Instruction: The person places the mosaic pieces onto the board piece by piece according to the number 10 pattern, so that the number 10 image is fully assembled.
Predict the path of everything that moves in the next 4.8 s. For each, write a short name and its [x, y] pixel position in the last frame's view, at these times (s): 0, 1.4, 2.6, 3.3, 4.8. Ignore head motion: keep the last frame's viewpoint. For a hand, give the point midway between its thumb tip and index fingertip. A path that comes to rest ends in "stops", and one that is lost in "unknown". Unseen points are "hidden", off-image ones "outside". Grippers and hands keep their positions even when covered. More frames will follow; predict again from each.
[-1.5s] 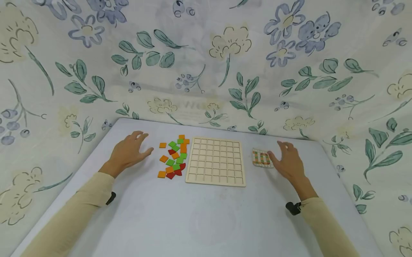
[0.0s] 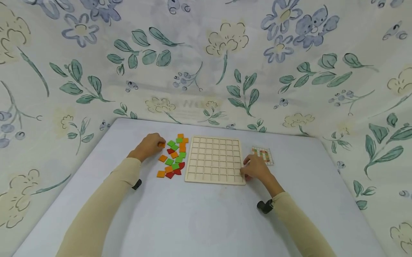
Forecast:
orange square tile: [162, 145] [225, 144] [223, 147] stops
red quarter-circle tile: [171, 151] [171, 151] [171, 151] [170, 149] [229, 146]
left hand: [154, 145] [216, 144] [163, 151] [164, 153] [221, 146]

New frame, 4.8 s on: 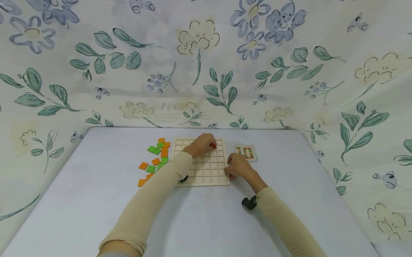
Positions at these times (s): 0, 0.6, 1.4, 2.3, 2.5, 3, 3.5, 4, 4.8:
green square tile: [160, 145] [160, 145] [160, 145] [160, 145] [160, 145] [160, 144] [170, 141] [203, 149] [212, 152]
orange square tile: [162, 141] [162, 141] hidden [156, 141] hidden hidden hidden [150, 141] [150, 141]
left hand: [204, 147] [205, 147] [172, 137] [146, 144] [145, 143] [153, 145] [163, 142] [196, 150] [204, 153]

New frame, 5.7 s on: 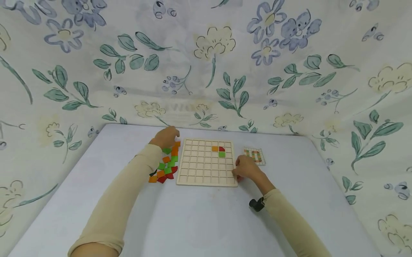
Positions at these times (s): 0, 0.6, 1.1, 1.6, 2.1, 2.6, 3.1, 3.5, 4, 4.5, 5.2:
orange square tile: [163, 140] [164, 140] [175, 137] [211, 152] [221, 158] stops
green square tile: [163, 149] [163, 149] [163, 149] [163, 149] [163, 149] [163, 149] [163, 148] [164, 148] [163, 148] [202, 153] [221, 165]
left hand: [168, 139] [156, 139] [168, 138] [204, 154] [214, 160] [214, 164] [180, 145] [156, 148] [156, 149] [194, 155] [213, 168]

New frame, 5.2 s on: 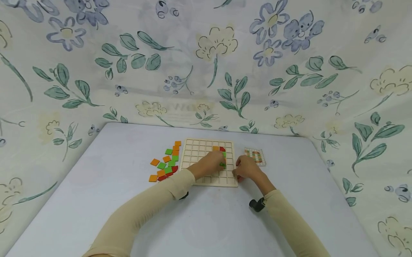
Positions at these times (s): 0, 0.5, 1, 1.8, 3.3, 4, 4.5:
red quarter-circle tile: [175, 168] [175, 168] [175, 168] [174, 167] [223, 171] stops
left hand: [213, 168] [208, 165] [172, 164] [168, 169] [213, 172] stops

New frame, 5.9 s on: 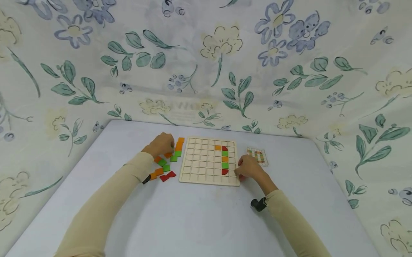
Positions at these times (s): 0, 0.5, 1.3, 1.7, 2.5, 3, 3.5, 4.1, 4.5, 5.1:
green square tile: [172, 148] [173, 146] [181, 150] hidden hidden [167, 151] stops
orange square tile: [178, 148] [178, 148] [179, 148] [179, 148] [183, 148] [215, 169] [218, 171] stops
red quarter-circle tile: [172, 174] [172, 174] [172, 174] [172, 174] [172, 174] [172, 174] [172, 174] [172, 174] [171, 174] [180, 170]
left hand: [164, 148] [165, 148] [174, 151] [169, 146] [177, 149] [207, 169] [208, 174] [178, 161] [165, 177] [174, 172]

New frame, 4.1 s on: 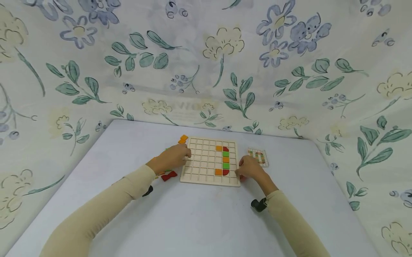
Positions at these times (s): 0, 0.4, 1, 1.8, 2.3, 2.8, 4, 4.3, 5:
red quarter-circle tile: [173, 174] [173, 173] [182, 169] [209, 170] stops
green square tile: [180, 154] [180, 154] [180, 154] [180, 154] [180, 154] [180, 154] [180, 153] [193, 155] [212, 164]
left hand: [179, 160] [166, 176] [175, 172] [202, 170] [203, 171] [203, 168] [173, 153] [186, 155] [204, 165]

